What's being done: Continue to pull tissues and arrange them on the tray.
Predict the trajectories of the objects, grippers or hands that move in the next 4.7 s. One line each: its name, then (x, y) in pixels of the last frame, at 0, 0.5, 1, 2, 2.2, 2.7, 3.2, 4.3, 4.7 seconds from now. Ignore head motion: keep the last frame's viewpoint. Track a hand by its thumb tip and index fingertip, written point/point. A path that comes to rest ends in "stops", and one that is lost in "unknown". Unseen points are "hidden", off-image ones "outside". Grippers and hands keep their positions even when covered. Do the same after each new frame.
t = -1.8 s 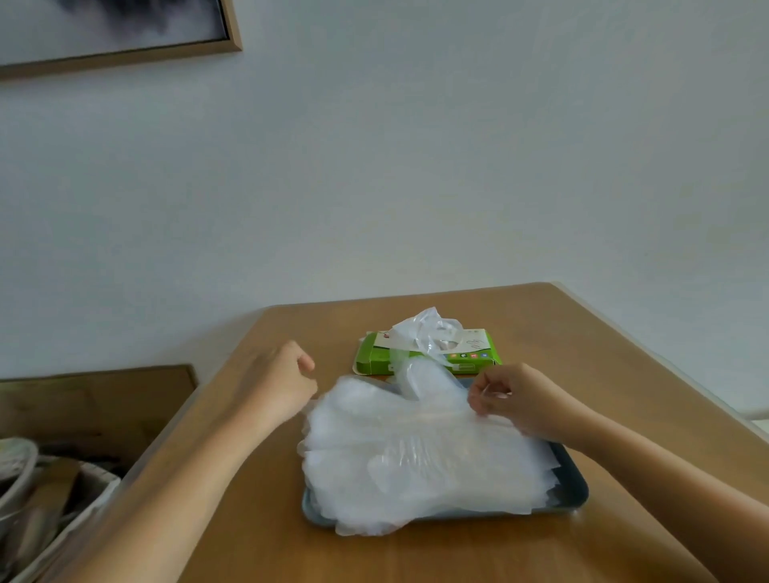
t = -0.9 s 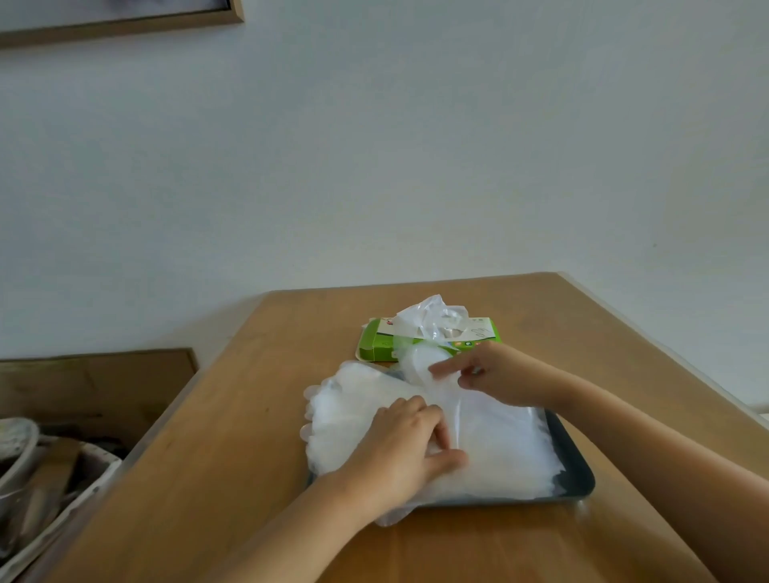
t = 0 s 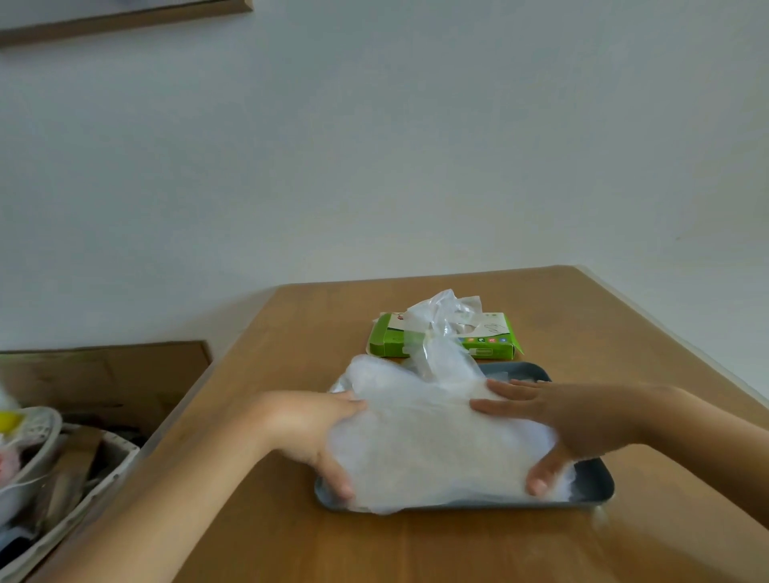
clear plastic glove: (445, 313) (445, 313) (479, 296) (451, 303) (436, 328) (440, 422) (438, 425) (437, 433) (439, 447)
left hand: (360, 483)/(371, 393) (419, 333)/(411, 311) (423, 345)/(411, 349) (401, 291)/(407, 314) (376, 286)/(380, 320) (393, 400)/(396, 403) (376, 356)/(371, 373) (390, 436)/(393, 372) (386, 407)/(386, 360)
right hand: (521, 485)/(468, 399) (470, 319)/(474, 287) (496, 248)/(496, 259) (523, 232)/(527, 270) (511, 296)/(507, 331) (518, 379)/(510, 399) (539, 401)/(542, 418) (502, 488)/(483, 394) (501, 424)/(482, 385)

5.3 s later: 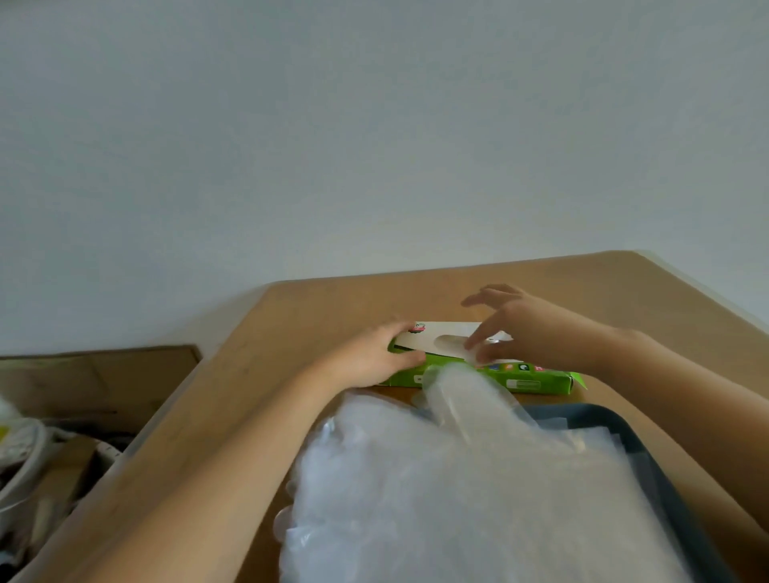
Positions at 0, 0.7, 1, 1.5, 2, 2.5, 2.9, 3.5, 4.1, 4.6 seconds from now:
clear plastic glove: hidden (463, 350) (472, 343) (529, 298) (541, 380) (462, 449) (443, 469) (442, 494) (477, 501) (474, 495)
left hand: (426, 350)/(421, 321) (437, 361)/(428, 315) (436, 368)/(427, 327) (449, 287)/(424, 283) (508, 341)/(479, 360) (402, 392)/(405, 413) (388, 460)/(390, 483) (313, 407)/(294, 436) (587, 552)/(559, 477) (485, 418)/(477, 420)
right hand: (470, 354)/(458, 348) (470, 341)/(470, 349) (478, 313)/(481, 325) (517, 217)/(520, 244) (508, 266)/(485, 313) (498, 526)/(472, 391) (521, 409)/(504, 439) (561, 445)/(572, 480) (562, 455)/(573, 474) (574, 451)/(579, 468)

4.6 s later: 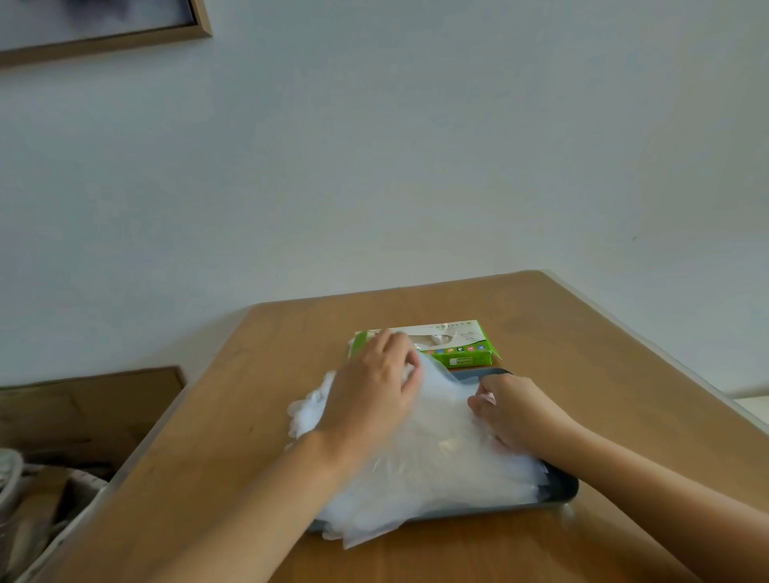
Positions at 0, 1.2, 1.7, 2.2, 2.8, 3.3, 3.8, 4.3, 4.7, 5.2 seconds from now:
clear plastic glove: (421, 439) (437, 442) (416, 451) (416, 451) (416, 451) (416, 451) hidden hidden hidden hidden
clear plastic glove: hidden hidden hidden hidden (428, 307) (455, 369) (407, 379) (405, 376) (412, 427) (429, 437)
left hand: (416, 364)/(413, 367) (464, 492)/(445, 387) (372, 378)/(368, 358) (390, 355)/(386, 331) (390, 354)/(388, 333) (431, 296)/(436, 301) (384, 296)/(387, 318) (364, 288)/(366, 333) (361, 393)/(342, 397) (412, 379)/(409, 371)
right hand: (479, 393)/(485, 407) (481, 475)/(449, 396) (455, 375)/(446, 363) (413, 350)/(403, 350) (437, 259)/(432, 268) (422, 289)/(423, 304) (448, 422)/(435, 329) (426, 321)/(401, 337) (460, 377)/(437, 362) (481, 407)/(458, 391)

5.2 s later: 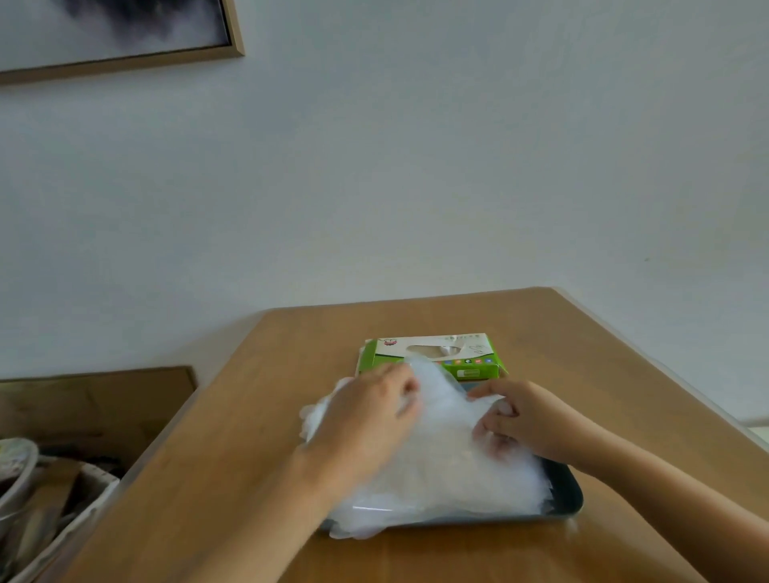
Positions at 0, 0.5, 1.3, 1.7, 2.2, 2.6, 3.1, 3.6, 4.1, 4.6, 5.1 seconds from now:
clear plastic glove: (435, 447) (439, 449) (435, 461) (425, 474) (425, 474) (425, 474) (425, 474) (425, 474) hidden hidden hidden
clear plastic glove: hidden hidden hidden hidden hidden (432, 355) (441, 300) (506, 405) (442, 381) (421, 376) (420, 437)
left hand: (422, 387)/(418, 379) (462, 457)/(437, 411) (416, 497)/(406, 404) (409, 365)/(401, 336) (394, 363)/(401, 352) (394, 365)/(400, 353) (393, 363)/(401, 353) (472, 348)/(461, 336) (390, 318)/(367, 346) (380, 313)/(374, 338) (383, 375)/(358, 412)
right hand: (488, 419)/(466, 402) (446, 391)/(439, 392) (500, 510)/(443, 429) (443, 348)/(425, 341) (422, 359)/(416, 356) (429, 339)/(430, 347) (458, 253)/(448, 266) (451, 326)/(460, 349) (482, 432)/(453, 327) (463, 372)/(443, 369) (487, 384)/(484, 416)

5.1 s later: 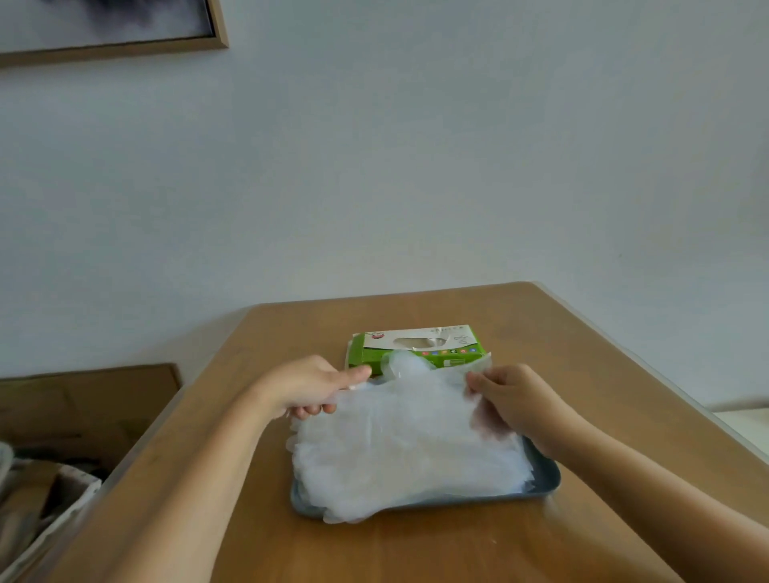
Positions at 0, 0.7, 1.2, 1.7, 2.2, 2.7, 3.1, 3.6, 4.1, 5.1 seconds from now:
clear plastic glove: (408, 427) (415, 431) (407, 430) (407, 430) (411, 435) (409, 438) (411, 443) (408, 431) stops
clear plastic glove: hidden hidden hidden hidden hidden hidden hidden hidden (414, 341) (424, 329)
left hand: (373, 366)/(348, 403) (461, 445)/(455, 445) (454, 474)/(446, 473) (464, 439)/(456, 417) (434, 441)/(435, 447) (436, 459)/(424, 393) (364, 492)/(375, 395) (385, 348)/(384, 331) stops
right hand: (472, 373)/(470, 403) (471, 403)/(489, 398) (416, 388)/(416, 396) (407, 376)/(439, 405) (416, 385)/(460, 394) (415, 429)/(400, 393) (476, 494)/(435, 406) (418, 342)/(408, 343) (416, 334)/(416, 338) (418, 319)/(416, 330)

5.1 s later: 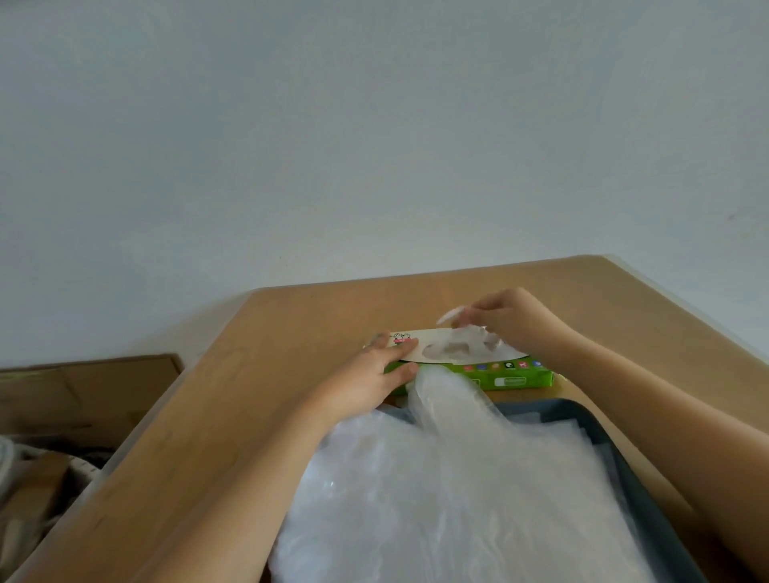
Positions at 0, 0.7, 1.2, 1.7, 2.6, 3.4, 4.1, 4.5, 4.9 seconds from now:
clear plastic glove: (466, 331) (496, 277) (545, 363) (529, 480) (441, 519) (474, 524) (466, 536) (477, 516) (470, 519)
left hand: (415, 362)/(417, 335) (411, 360)/(410, 331) (491, 260)/(510, 303) (488, 429)/(519, 505) (282, 510)/(320, 476) outside/(518, 543) (461, 509)/(431, 480) (502, 561)/(489, 526) outside/(487, 521)
right hand: (457, 317)/(456, 332) (539, 186)/(512, 199) (455, 258)/(458, 291) (608, 326)/(549, 285) (487, 466)/(438, 371) (536, 503)/(509, 414) (531, 490)/(515, 429) (536, 501)/(514, 430) (540, 510)/(516, 435)

